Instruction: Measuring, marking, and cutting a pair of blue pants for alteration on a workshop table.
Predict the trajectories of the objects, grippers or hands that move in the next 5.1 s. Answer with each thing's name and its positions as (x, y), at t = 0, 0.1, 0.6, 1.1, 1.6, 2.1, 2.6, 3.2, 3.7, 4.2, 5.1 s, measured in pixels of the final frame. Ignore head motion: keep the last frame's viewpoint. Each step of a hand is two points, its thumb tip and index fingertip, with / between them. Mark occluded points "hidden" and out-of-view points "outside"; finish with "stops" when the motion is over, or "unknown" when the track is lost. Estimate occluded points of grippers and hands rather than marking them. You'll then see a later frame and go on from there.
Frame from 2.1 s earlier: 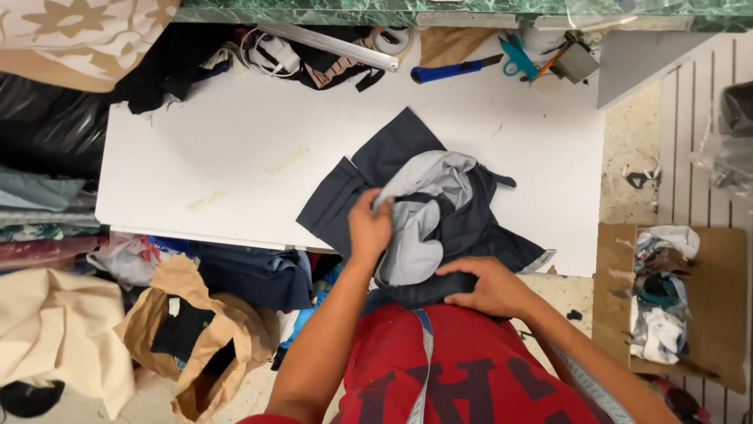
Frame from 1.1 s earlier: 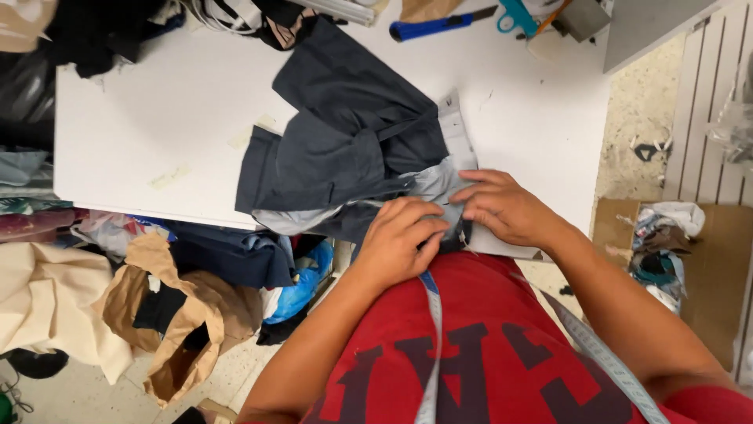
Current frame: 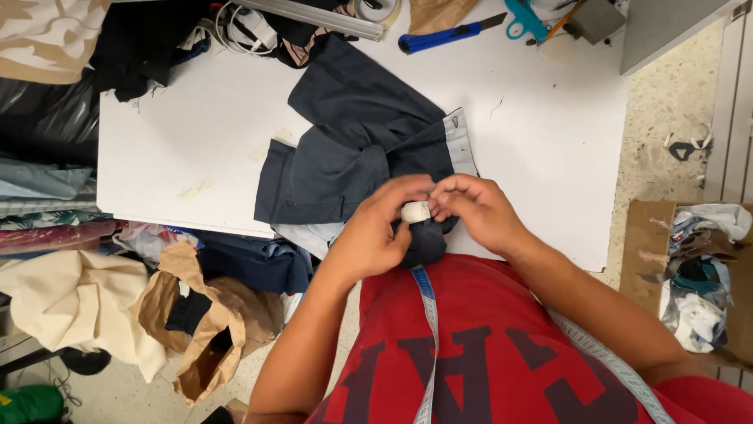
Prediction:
dark blue pants: (365, 153) (364, 154) (364, 149) (382, 159) (408, 167) (414, 158) (414, 158) (421, 147) (406, 157) (408, 157) (405, 150)
measuring tape: (434, 336) (434, 336) (434, 336) (434, 336) (434, 336) (416, 345) (358, 270) (359, 306) (331, 291) (328, 301) (342, 261)
left hand: (401, 221)/(428, 184) (392, 228)/(437, 200) (419, 210)/(417, 224) (428, 235)/(452, 234) (303, 226)/(283, 214) (324, 255)/(298, 224) (261, 262)/(273, 256) (271, 194)/(265, 179) (310, 208)/(287, 179) (331, 209)/(317, 176) (329, 203)/(312, 173)
right hand: (442, 195)/(432, 198) (448, 216)/(428, 200) (418, 263)/(415, 198) (477, 197)/(470, 229) (584, 207)/(551, 203) (402, 278)/(391, 269) (375, 295)/(382, 281) (345, 192)/(354, 196) (320, 174)/(321, 178) (323, 177)/(328, 155) (318, 162)/(320, 173)

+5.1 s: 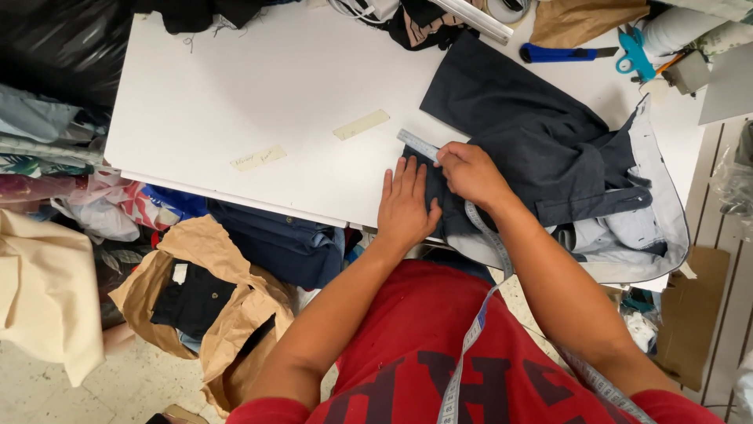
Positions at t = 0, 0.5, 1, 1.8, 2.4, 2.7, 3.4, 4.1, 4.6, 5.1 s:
dark blue pants: (547, 159) (549, 161) (547, 164) (534, 166) (514, 156) (527, 148) (525, 149) (514, 142) (533, 137) (547, 140)
measuring tape: (500, 265) (489, 286) (487, 289) (556, 316) (586, 324) stops
left hand: (434, 200)/(423, 166) (438, 202)/(426, 162) (439, 201)/(424, 160) (419, 184)/(394, 142) (559, 212)/(548, 194) (507, 146)/(501, 154) (606, 233)/(592, 162) (547, 186)/(548, 171) (566, 190)/(571, 175) (581, 205)/(578, 233)
right hand: (444, 155)/(437, 167) (444, 158)/(446, 162) (449, 160)/(449, 165) (577, 247)/(564, 237) (592, 225)/(591, 212) (560, 242)/(553, 229) (664, 172)/(663, 160) (552, 199)/(560, 166) (578, 193)/(578, 181) (601, 200)/(605, 175)

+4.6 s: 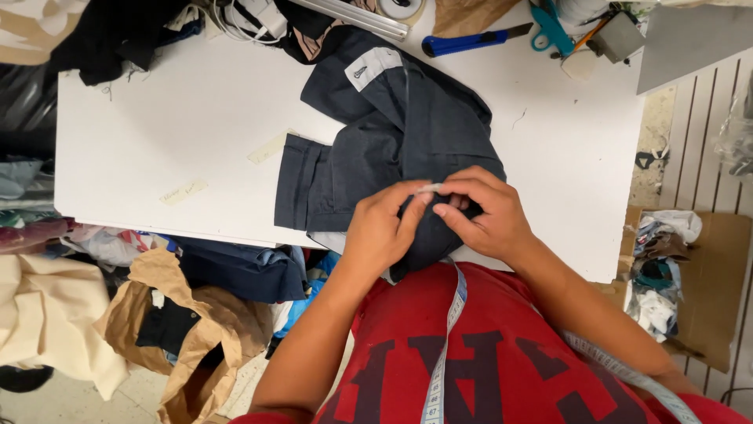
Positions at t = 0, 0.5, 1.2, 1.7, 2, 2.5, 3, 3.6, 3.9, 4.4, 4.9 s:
dark blue pants: (394, 147) (396, 151) (397, 153) (410, 159) (403, 162) (392, 145) (467, 198) (524, 193) (517, 195) (525, 192) (512, 196)
left hand: (423, 201)/(429, 184) (431, 218)/(424, 249) (423, 226)/(430, 249) (398, 245)/(382, 199) (310, 214)/(271, 212) (269, 181)/(249, 173) (207, 204)/(154, 192) (429, 231)/(426, 189) (402, 236)/(424, 210) (405, 220)/(422, 203) (360, 214)/(369, 206)
right hand: (437, 203)/(435, 190) (452, 209)/(451, 183) (460, 201)/(445, 201) (523, 210)/(528, 196) (550, 194)/(555, 168) (486, 225)/(492, 210) (671, 237)/(686, 238) (449, 243)/(453, 183) (428, 210)/(419, 187) (420, 252)/(401, 225) (397, 241)/(415, 249)

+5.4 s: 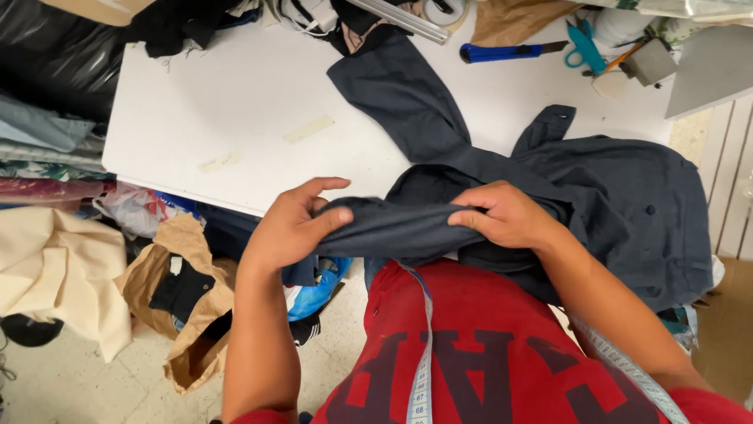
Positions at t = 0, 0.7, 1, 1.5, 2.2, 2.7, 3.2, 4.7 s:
dark blue pants: (518, 188) (522, 211) (520, 202) (503, 217) (394, 386) (363, 411) outside outside
left hand: (339, 209)/(342, 186) (312, 202)/(315, 199) (306, 218)/(303, 206) (293, 314)/(287, 319) (374, 391)/(384, 352) (250, 384)/(254, 369) outside outside
right hand: (451, 215)/(451, 223) (458, 284)/(431, 272) (532, 249)/(535, 236) (633, 239)/(681, 234) outside (474, 408)/(473, 397) outside outside

